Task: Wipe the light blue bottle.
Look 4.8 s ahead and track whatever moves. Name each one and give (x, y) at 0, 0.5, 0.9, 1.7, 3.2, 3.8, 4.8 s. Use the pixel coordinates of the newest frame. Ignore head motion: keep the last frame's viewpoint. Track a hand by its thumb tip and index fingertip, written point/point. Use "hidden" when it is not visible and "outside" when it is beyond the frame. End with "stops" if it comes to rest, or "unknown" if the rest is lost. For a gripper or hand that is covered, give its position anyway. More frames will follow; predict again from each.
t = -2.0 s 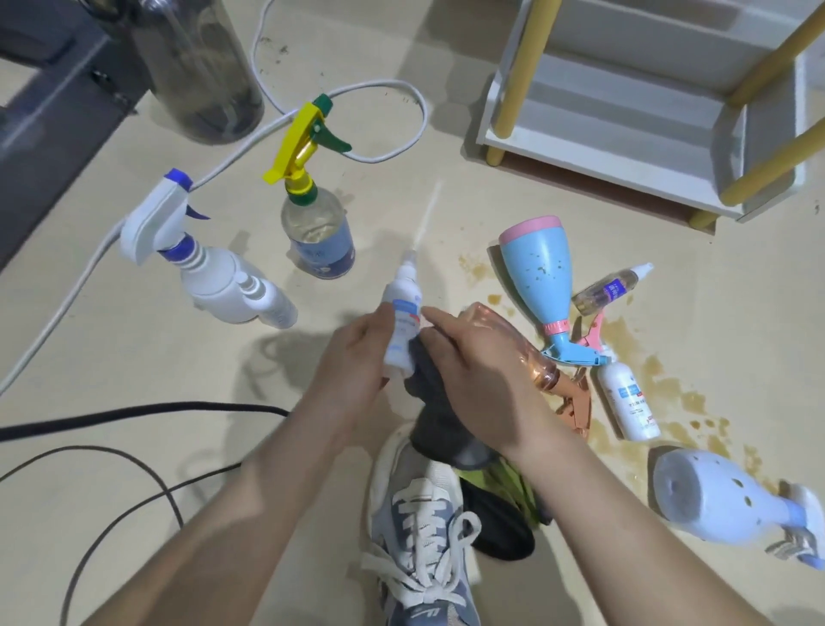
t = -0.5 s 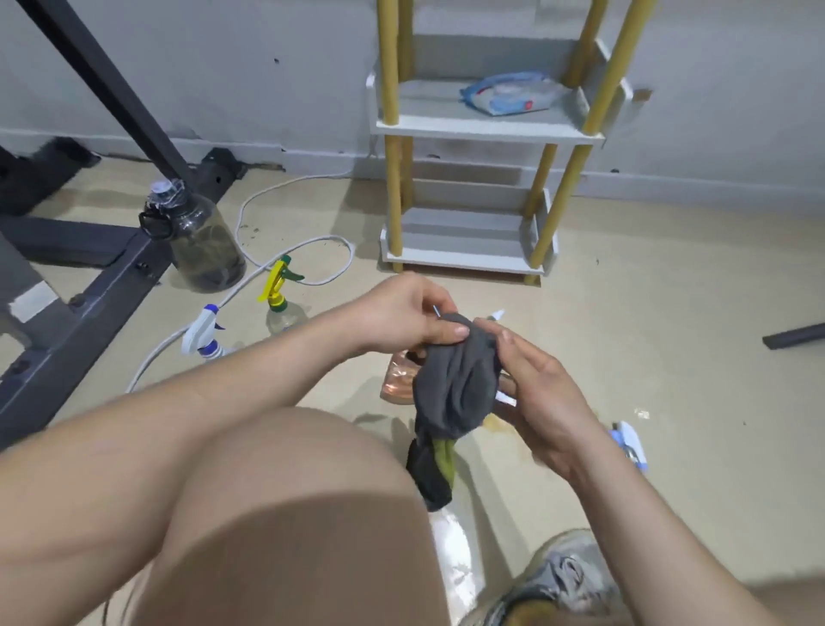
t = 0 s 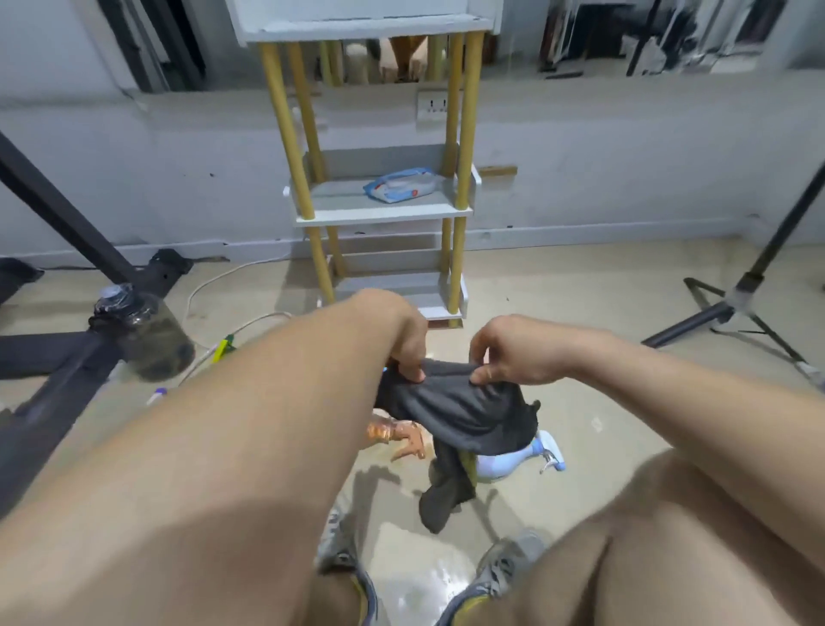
green and grey cloth: (458, 419) (469, 449) (494, 486) (517, 415) (333, 411) (339, 468) (366, 434)
light blue spray bottle: (509, 458) (509, 458) (502, 446) (473, 430) (282, 418) (297, 446) (324, 438)
left hand: (425, 376)/(400, 367) (434, 427)/(417, 425) (491, 452)/(480, 426) (474, 430)/(455, 428) (301, 419)/(288, 410) (295, 456)/(295, 460) (329, 459)/(307, 431)
right hand: (469, 377)/(471, 369) (499, 436)/(533, 438) (534, 474)/(536, 470) (526, 389)/(516, 382) (294, 407)/(289, 388) (321, 429)/(328, 434) (327, 424)/(327, 421)

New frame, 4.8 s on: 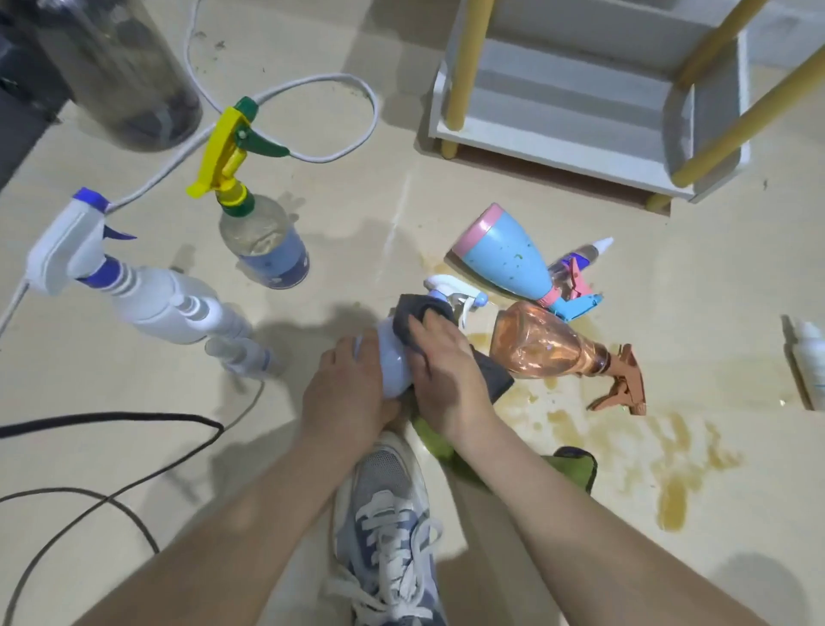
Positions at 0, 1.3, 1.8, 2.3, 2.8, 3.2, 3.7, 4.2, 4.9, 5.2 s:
green and grey cloth: (474, 381) (459, 350) (462, 392) (474, 433) (505, 469) (493, 458) (517, 463) (438, 420) (523, 471) (546, 477)
light blue spray bottle: (397, 351) (372, 349) (399, 332) (386, 348) (393, 351) (389, 346) (408, 333) (389, 358) (384, 337) (392, 357)
left hand: (401, 395)/(372, 333) (389, 385)/(356, 336) (366, 386)/(359, 358) (403, 397)/(364, 356) (408, 388)/(388, 369) (407, 360)/(371, 352) (413, 323)/(431, 353) (408, 363)/(407, 367) (409, 371)/(382, 346) (415, 400)/(393, 360)
right hand: (413, 344)/(409, 327) (383, 310)/(377, 289) (375, 388)/(361, 360) (406, 372)/(400, 345) (415, 385)/(422, 351) (412, 349)/(400, 330) (449, 329)/(429, 330) (434, 355)/(430, 387) (406, 321)/(401, 304) (418, 309)/(438, 278)

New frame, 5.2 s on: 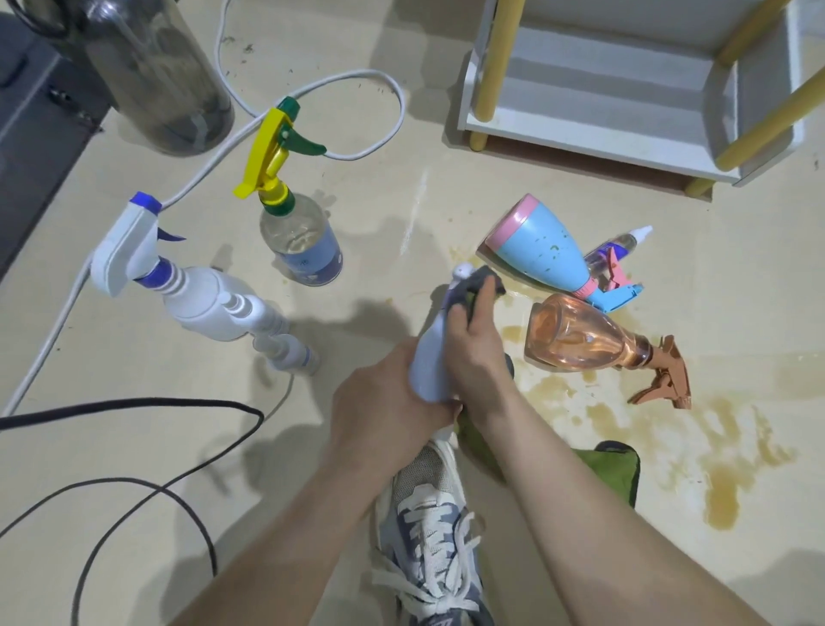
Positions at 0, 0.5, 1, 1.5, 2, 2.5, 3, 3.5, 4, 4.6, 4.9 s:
green and grey cloth: (593, 471) (492, 434) (476, 431) (502, 447) (522, 424) (531, 433) (537, 444) (570, 468) (620, 472) (559, 455) (519, 435)
light blue spray bottle: (433, 351) (413, 307) (410, 329) (422, 352) (422, 282) (421, 280) (409, 294) (434, 331) (480, 351) (504, 337) (451, 336)
left hand: (458, 394)/(434, 354) (430, 378)/(414, 324) (424, 376)/(400, 330) (438, 352)/(427, 320) (424, 307)/(432, 294) (422, 294)/(438, 291) (423, 291)/(421, 306) (418, 324)/(411, 288) (492, 387)/(475, 314) (527, 383)/(500, 300) (482, 379)/(454, 346)
right hand: (457, 303)/(474, 272) (408, 319)/(437, 264) (447, 347)/(434, 332) (445, 296)/(419, 286) (405, 360)/(396, 297) (433, 329)/(422, 288) (419, 374)/(419, 317) (493, 329)/(492, 290) (512, 323)/(503, 279) (543, 242)/(542, 290) (487, 300)/(455, 307)

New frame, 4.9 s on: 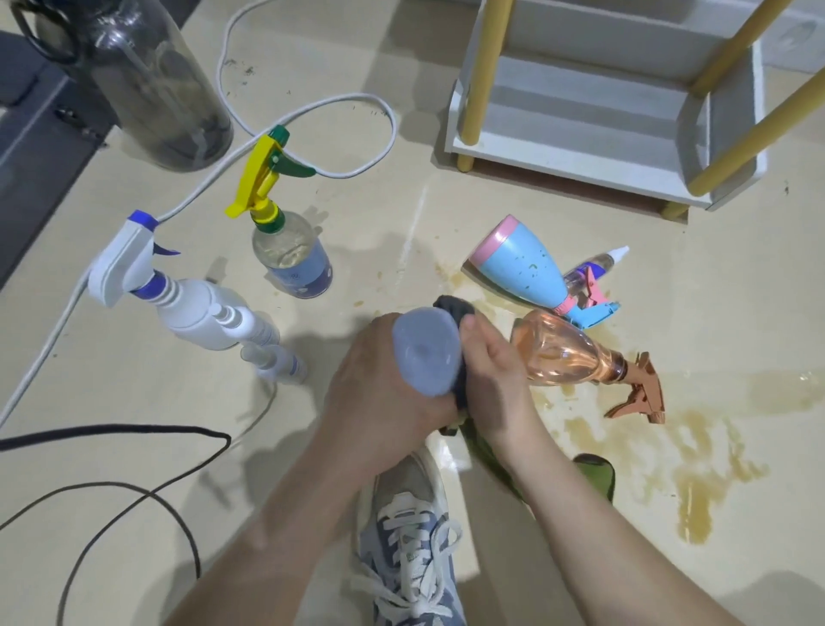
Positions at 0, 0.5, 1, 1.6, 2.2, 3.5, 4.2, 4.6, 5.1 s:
green and grey cloth: (490, 445) (513, 419) (473, 429) (497, 423) (494, 409) (500, 443) (360, 333) (469, 430) (475, 452)
light blue spray bottle: (427, 350) (367, 385) (355, 375) (359, 384) (409, 381) (357, 387) (316, 418) (359, 370) (329, 360)
left hand: (455, 391)/(430, 359) (388, 430)/(349, 336) (380, 431)/(329, 335) (343, 412)/(325, 357) (445, 366)/(446, 340) (326, 356)/(341, 374) (285, 398)/(296, 389) (330, 341)/(345, 334) (297, 318)/(316, 354)
right hand: (464, 316)/(433, 322) (448, 331)/(423, 339) (434, 310)/(423, 301) (456, 301)/(465, 335) (521, 276)/(486, 305) (434, 349)/(417, 362) (359, 363)/(351, 340) (451, 390)/(442, 351) (387, 390)/(378, 331)

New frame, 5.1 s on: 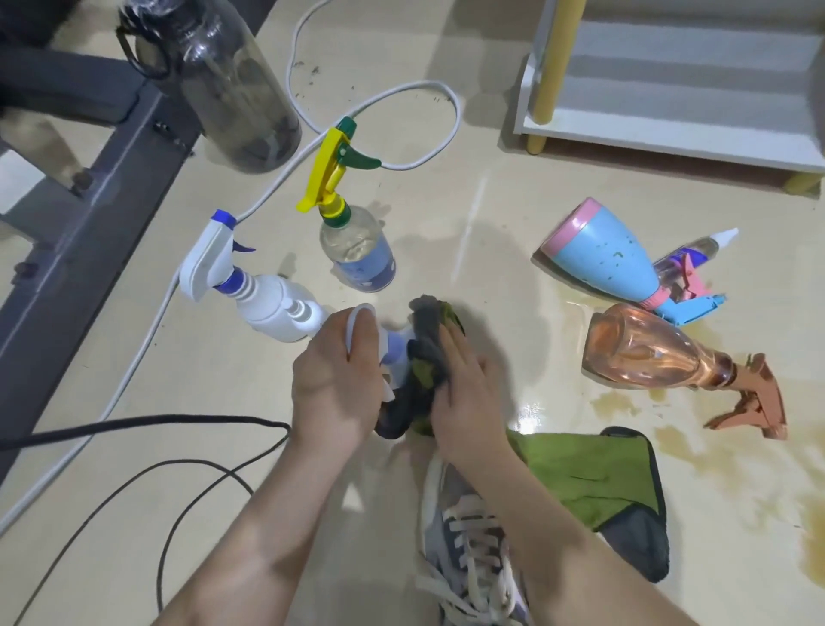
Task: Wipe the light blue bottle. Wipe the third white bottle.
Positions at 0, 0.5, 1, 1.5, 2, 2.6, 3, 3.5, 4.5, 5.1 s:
green and grey cloth: (548, 458) (553, 466) (551, 454) (558, 463) (451, 383) (467, 394) (578, 443) hidden outside hidden
light blue spray bottle: (393, 355) (396, 382) (434, 344) (424, 315) (418, 307) (398, 308) (395, 311) (403, 303) stops
left hand: (363, 312)/(382, 349) (393, 367)/(394, 343) (390, 338)/(402, 291) (430, 304)/(406, 318) (402, 288)/(377, 321) (385, 257)/(353, 297) (377, 257)/(340, 263) unknown
right hand: (451, 387)/(442, 326) (442, 364)/(413, 339) (506, 389)/(477, 348) (447, 350)/(433, 294) (462, 354)/(456, 307) (494, 339)/(467, 329) (625, 364)/(596, 336) unknown

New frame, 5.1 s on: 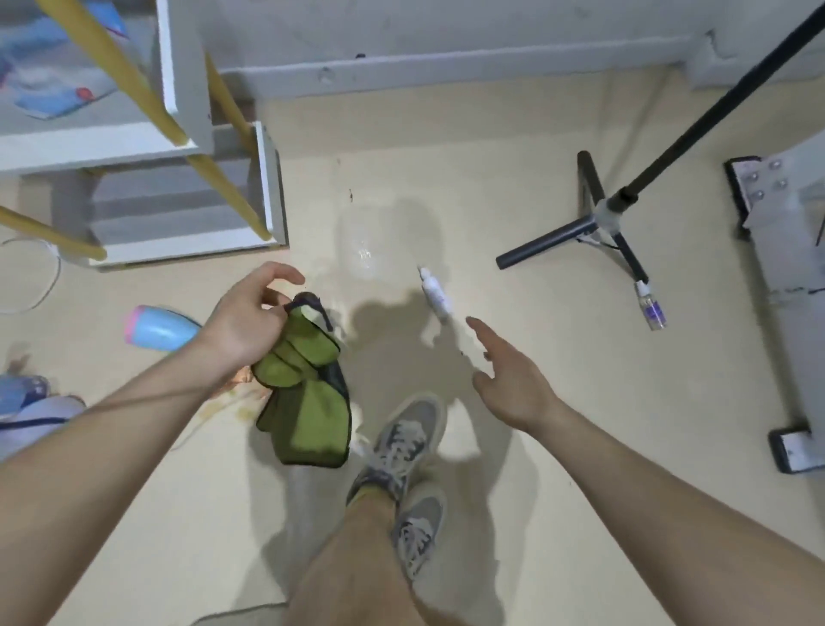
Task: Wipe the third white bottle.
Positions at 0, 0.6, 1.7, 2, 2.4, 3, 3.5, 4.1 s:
green and grey cloth: (304, 387) (326, 349) (243, 276) (223, 349) (203, 487) (267, 478) outside outside
small white bottle with printed label: (436, 294) (433, 290) (297, 243) (205, 297) (280, 406) (307, 375) (144, 542) outside
left hand: (276, 312)/(306, 289) (368, 331)/(379, 312) (241, 106)/(282, 186) (148, 249)/(162, 239) (276, 378)/(284, 355) (306, 390)/(313, 380) (123, 565)/(118, 569) outside
right hand: (485, 372)/(465, 311) (437, 298)/(448, 290) (269, 290)/(279, 270) (133, 352)/(202, 305) (277, 410)/(269, 380) (306, 403)/(288, 396) (102, 623)/(118, 564) outside

